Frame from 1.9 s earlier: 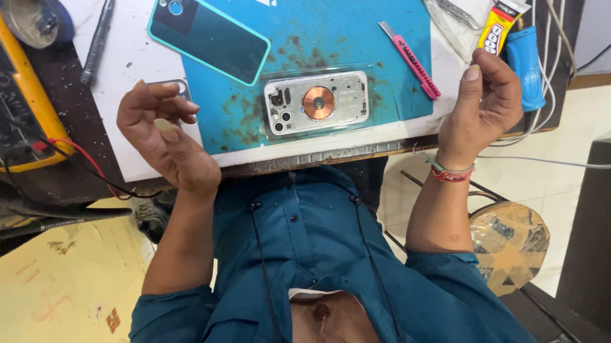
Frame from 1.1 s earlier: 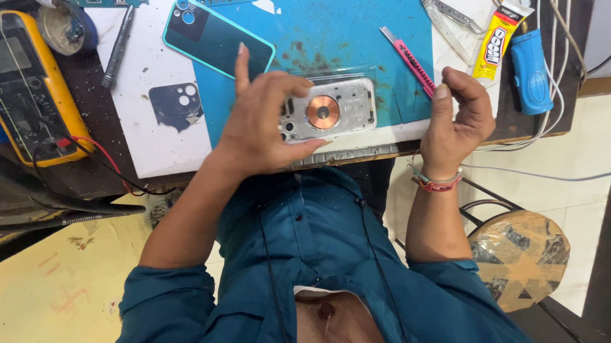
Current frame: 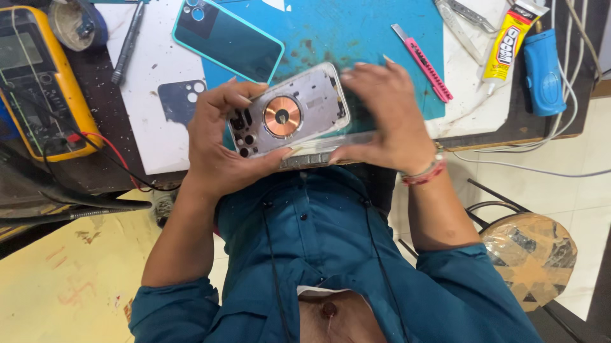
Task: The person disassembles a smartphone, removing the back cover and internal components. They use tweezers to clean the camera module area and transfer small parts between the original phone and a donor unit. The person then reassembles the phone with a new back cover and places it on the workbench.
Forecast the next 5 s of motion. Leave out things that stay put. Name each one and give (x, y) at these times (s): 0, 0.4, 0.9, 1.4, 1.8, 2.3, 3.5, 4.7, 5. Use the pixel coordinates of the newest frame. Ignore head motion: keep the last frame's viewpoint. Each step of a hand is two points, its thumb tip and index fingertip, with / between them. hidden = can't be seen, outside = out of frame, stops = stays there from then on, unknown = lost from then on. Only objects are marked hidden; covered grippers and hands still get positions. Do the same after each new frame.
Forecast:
opened smartphone with copper coil: (285, 113) (296, 123) (300, 121) (332, 103) stops
clear plastic tray: (315, 131) (300, 120) (300, 120) (332, 102) stops
pink utility knife: (425, 66) (425, 66) (425, 66) (425, 66) (425, 66) (425, 66) (374, 147) (356, 166) (355, 163)
left hand: (286, 150)/(244, 101) (293, 155)/(271, 112) (292, 161)/(266, 85) (324, 142)/(307, 68) (314, 151)/(290, 94) (308, 149)/(295, 124) (304, 142)/(295, 124) (307, 143)/(301, 122) (308, 144)/(302, 123)
right hand: (334, 145)/(352, 83) (370, 94)/(373, 74) (382, 90)/(390, 78) (401, 97)/(424, 83) (362, 117)/(380, 102) (333, 119)/(333, 112) (394, 136)/(383, 124) (332, 146)/(327, 136) (333, 141)/(328, 133)

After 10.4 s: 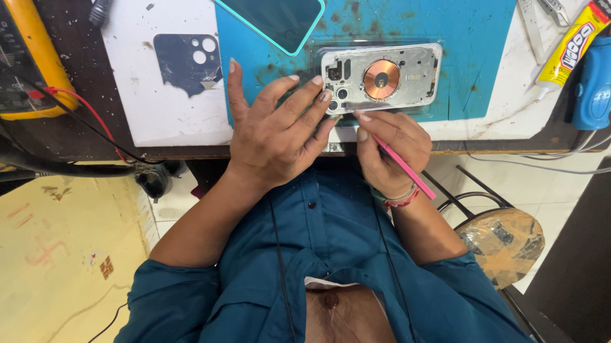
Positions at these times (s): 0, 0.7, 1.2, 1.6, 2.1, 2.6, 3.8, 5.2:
pink utility knife: (397, 159) (387, 155) (390, 154) (402, 146) (405, 141) hidden (408, 128) hidden
left hand: (326, 122)/(326, 94) (327, 122)/(326, 94) (326, 122)/(326, 94) (326, 120)/(325, 89) (343, 121)/(322, 36) (337, 122)/(321, 43) (344, 122)/(323, 38) (344, 122)/(312, 34)
right hand: (363, 126)/(362, 115) (355, 125)/(355, 114) (354, 126)/(352, 116) (371, 126)/(374, 111) (399, 153)/(420, 107) (358, 116)/(363, 101) (357, 115)/(353, 104) (361, 119)/(360, 106)

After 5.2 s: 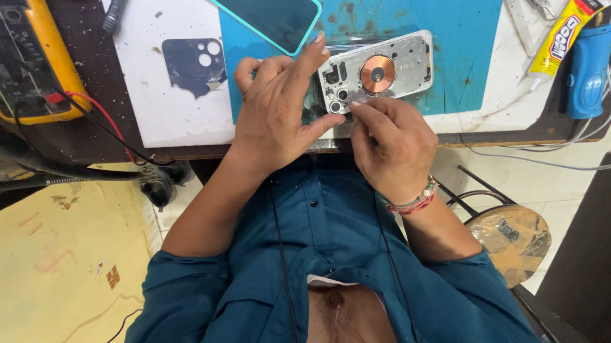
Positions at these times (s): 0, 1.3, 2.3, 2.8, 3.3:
pink utility knife: hidden hidden (414, 82) (402, 56) (394, 44)
right hand: (359, 120)/(357, 106) (359, 117)/(356, 104) (376, 95)/(363, 91) (365, 83)/(349, 83) (370, 85)/(344, 82)

